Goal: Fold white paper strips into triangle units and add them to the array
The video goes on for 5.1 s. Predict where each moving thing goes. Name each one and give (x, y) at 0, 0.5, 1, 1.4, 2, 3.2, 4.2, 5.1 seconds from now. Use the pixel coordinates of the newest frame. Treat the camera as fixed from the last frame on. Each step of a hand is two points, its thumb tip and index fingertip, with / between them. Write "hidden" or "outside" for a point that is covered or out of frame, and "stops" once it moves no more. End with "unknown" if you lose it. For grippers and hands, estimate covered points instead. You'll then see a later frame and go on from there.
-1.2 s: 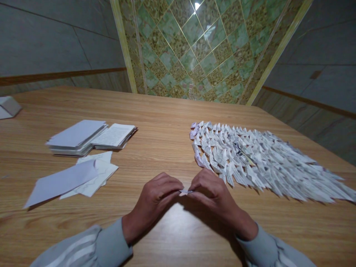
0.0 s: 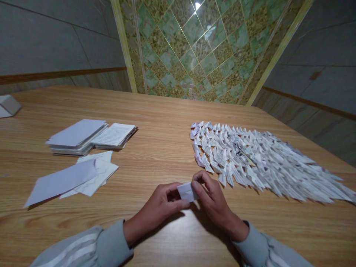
left hand: (189, 203)/(189, 205) (184, 196)/(184, 203) (183, 202)/(183, 201) (185, 199)/(183, 200) (185, 202)/(183, 201) (183, 195)/(183, 200) (183, 192)/(183, 195) (185, 192)/(181, 185)
right hand: (192, 183)/(193, 189) (188, 188)/(191, 194) (186, 205)/(188, 205) (191, 201)/(191, 206) (194, 200)/(194, 206) (196, 195)/(197, 197) (194, 188)/(195, 192) (195, 187)/(198, 193)

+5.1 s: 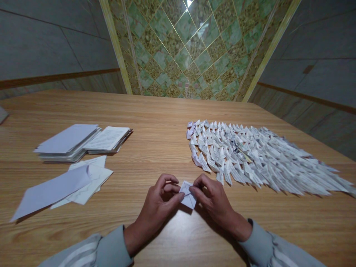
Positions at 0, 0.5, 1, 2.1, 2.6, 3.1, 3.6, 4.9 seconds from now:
left hand: (182, 194)/(177, 187) (181, 192)/(176, 187) (183, 196)/(179, 183) (187, 203)/(183, 204) (183, 191)/(181, 194) (180, 195)/(181, 198) (179, 196)/(177, 200) (183, 194)/(182, 199)
right hand: (192, 188)/(195, 194) (191, 189)/(189, 180) (191, 189)/(190, 187) (187, 194)/(192, 201) (182, 200)/(188, 197) (186, 194)/(188, 200) (187, 196)/(190, 199) (183, 194)/(188, 198)

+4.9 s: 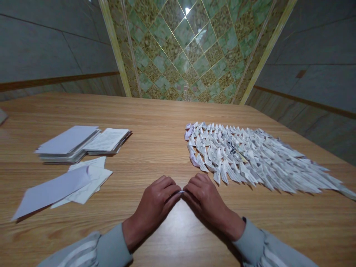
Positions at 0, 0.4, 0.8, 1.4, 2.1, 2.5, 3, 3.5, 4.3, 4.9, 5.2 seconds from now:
small folded white paper unit: (182, 192) (182, 195) (181, 193) (182, 196) (184, 190) (182, 182) (183, 190) (183, 193) (183, 186) (180, 189) (177, 191)
left hand: (181, 193)/(180, 198) (181, 195)/(180, 202) (179, 190)/(179, 197) (180, 193)/(179, 200) (177, 186)/(173, 194) (178, 189)/(177, 191) (182, 189)/(180, 197) (185, 197)/(178, 197) (183, 199)/(179, 198) (180, 197)/(179, 188) (176, 192)/(174, 190)
right hand: (181, 192)/(186, 197) (180, 195)/(186, 200) (184, 190)/(188, 195) (183, 194)/(186, 198) (192, 179)/(196, 190) (186, 181)/(184, 187) (187, 184)/(185, 193) (187, 185)/(183, 190) (184, 191)/(185, 188) (186, 191)/(180, 187) (186, 193)/(178, 196)

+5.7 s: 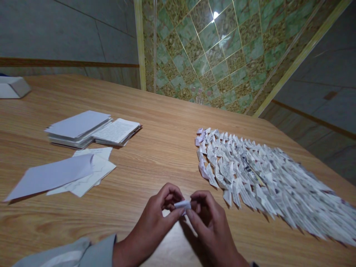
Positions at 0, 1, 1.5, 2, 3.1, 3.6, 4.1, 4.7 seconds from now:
small folded white paper unit: (183, 205) (190, 211) (191, 216) (194, 221) (185, 210) (189, 213) (184, 219) (182, 221)
left hand: (185, 207)/(182, 204) (189, 215)/(188, 220) (192, 220)/(187, 243) (195, 224)/(187, 243) (186, 207)/(183, 215) (186, 209)/(182, 213) (185, 212)/(186, 222) (186, 209)/(181, 218)
right hand: (188, 209)/(188, 206) (192, 206)/(194, 216) (192, 208)/(194, 221) (193, 207)/(194, 220) (190, 208)/(191, 216) (193, 206)/(195, 218) (191, 212)/(186, 224) (187, 216)/(188, 224)

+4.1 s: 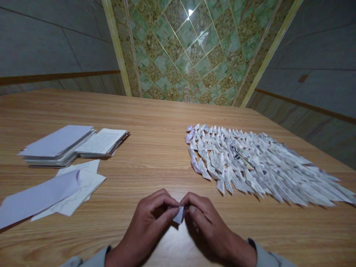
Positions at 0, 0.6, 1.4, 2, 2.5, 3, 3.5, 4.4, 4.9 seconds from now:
small folded white paper unit: (179, 215) (177, 217) (178, 215) (179, 205) (177, 198) (181, 200) (176, 201) (178, 198) (173, 200)
left hand: (178, 209)/(180, 217) (179, 205)/(175, 215) (180, 207)/(178, 218) (171, 199)/(171, 208) (163, 190)/(162, 198) (169, 197)/(165, 204) (175, 201)/(167, 200) (177, 197)/(168, 184) (168, 187)/(167, 187)
right hand: (184, 207)/(181, 219) (181, 212)/(183, 219) (179, 207)/(180, 217) (191, 195)/(191, 204) (194, 203)/(186, 203) (186, 203)/(190, 210) (186, 202)/(186, 205) (183, 202)/(183, 197) (183, 204)/(181, 202)

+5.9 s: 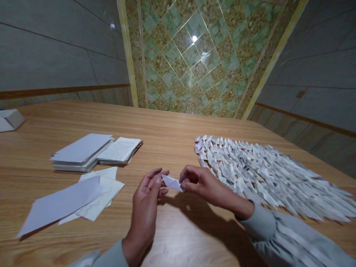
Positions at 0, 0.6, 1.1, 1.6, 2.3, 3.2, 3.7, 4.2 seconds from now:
small folded white paper unit: (172, 183) (184, 142) (190, 140) (195, 139) hidden (190, 141) hidden hidden
left hand: (164, 175)/(161, 171) (169, 183)/(168, 177) (172, 185)/(171, 181) (173, 187)/(172, 183) (174, 187)/(173, 184) stops
right hand: (180, 185)/(180, 185) (182, 140)/(184, 137) unknown

